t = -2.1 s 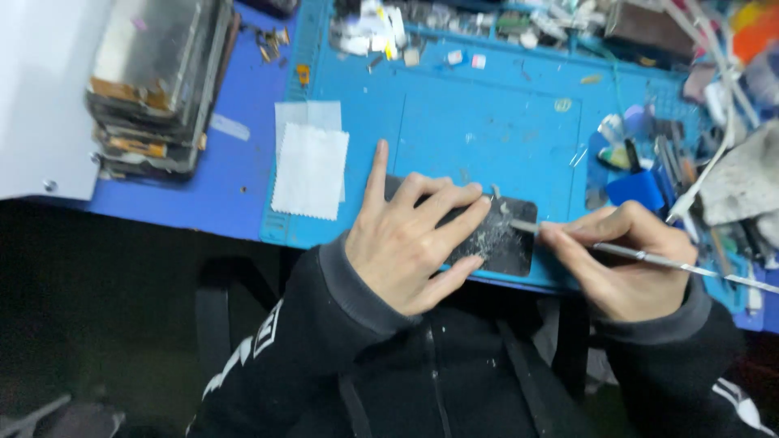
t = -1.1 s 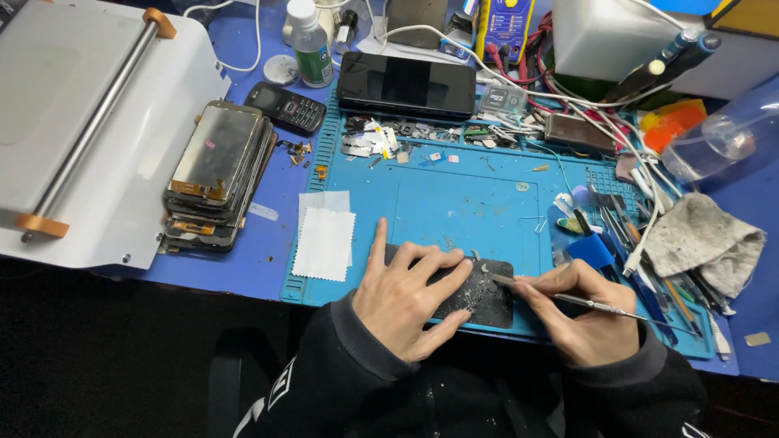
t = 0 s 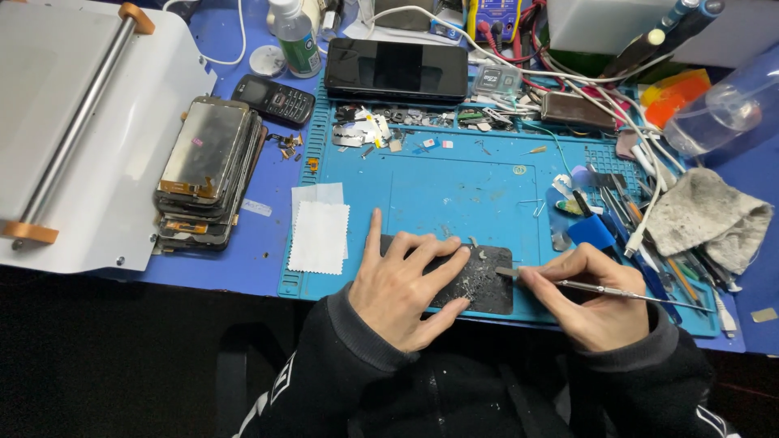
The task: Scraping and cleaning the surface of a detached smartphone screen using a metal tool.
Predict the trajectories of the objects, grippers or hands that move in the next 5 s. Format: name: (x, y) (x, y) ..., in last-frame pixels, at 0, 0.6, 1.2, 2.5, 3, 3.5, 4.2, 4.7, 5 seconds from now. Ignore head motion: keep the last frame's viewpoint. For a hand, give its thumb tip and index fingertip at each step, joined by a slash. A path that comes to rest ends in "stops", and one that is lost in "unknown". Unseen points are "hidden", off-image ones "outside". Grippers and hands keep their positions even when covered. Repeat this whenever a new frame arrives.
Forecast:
metal scraper tool with flat blade: (604, 290) (604, 288) (597, 289) (604, 293) (593, 294) (591, 297) (585, 297) stops

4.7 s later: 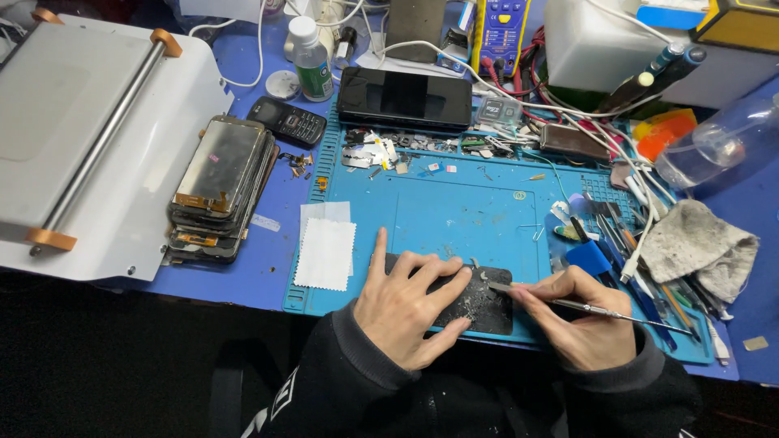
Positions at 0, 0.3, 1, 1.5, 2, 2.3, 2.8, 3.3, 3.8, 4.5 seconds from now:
metal scraper tool with flat blade: (589, 309) (587, 307) (590, 304) (604, 311) (605, 313) (606, 296) (606, 304) (608, 300) (600, 315) (586, 313)
right hand: (523, 297)/(535, 299) (523, 297)/(536, 298) (524, 291)/(537, 292) (536, 297)/(554, 281) (537, 298)/(557, 271) (538, 297)/(556, 279) (539, 299)/(554, 292) (551, 294)/(566, 284) (544, 299)/(574, 302) (536, 297)/(561, 297)

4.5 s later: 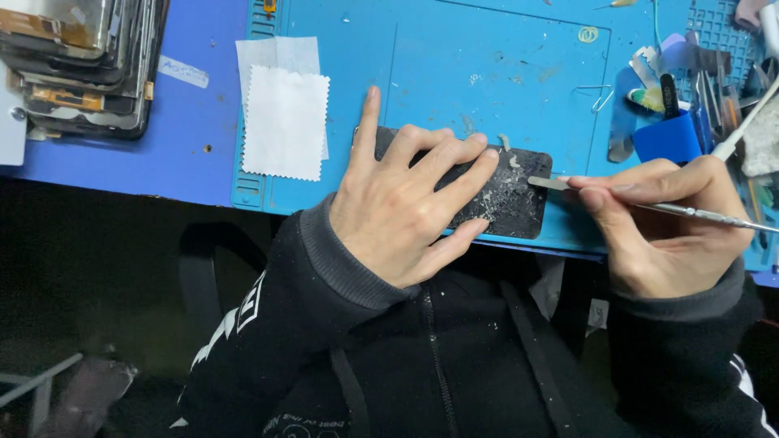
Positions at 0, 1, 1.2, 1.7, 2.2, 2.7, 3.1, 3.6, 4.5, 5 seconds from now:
metal scraper tool with flat blade: (672, 209) (655, 213) (663, 209) (651, 214) (655, 213) (657, 214) (655, 216) (655, 215) (646, 220) (644, 221)
right hand: (597, 182)/(638, 184) (584, 190)/(621, 195) (592, 184)/(628, 191) (581, 192)/(617, 199) (583, 188)/(620, 197) (583, 193)/(618, 197) (582, 191)/(618, 198) (583, 195)/(615, 208) (575, 194)/(609, 203) (567, 196)/(603, 202)

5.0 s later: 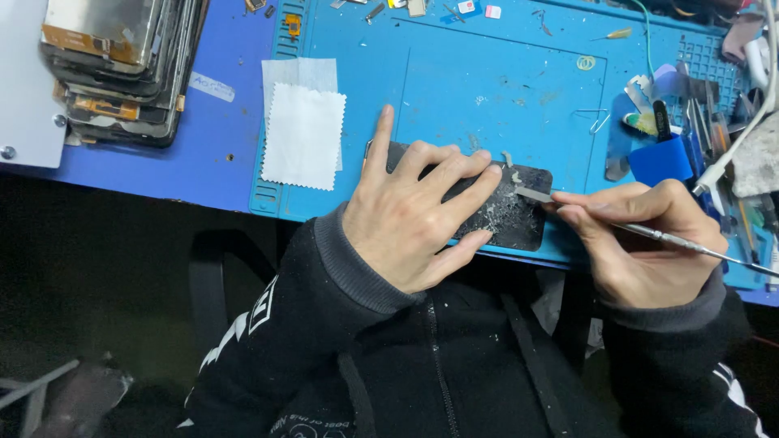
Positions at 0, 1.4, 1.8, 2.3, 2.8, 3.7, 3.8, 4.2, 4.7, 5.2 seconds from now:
metal scraper tool with flat blade: (648, 232) (656, 236) (652, 233) (663, 228) (651, 233) (663, 226) (655, 227) (666, 227) (655, 231) (669, 232)
right hand: (574, 207)/(608, 214) (580, 212)/(614, 227) (576, 206)/(610, 214) (588, 208)/(618, 217) (577, 209)/(607, 218) (586, 205)/(619, 218) (581, 205)/(613, 219) (590, 205)/(622, 216) (580, 209)/(610, 217) (586, 212)/(618, 223)

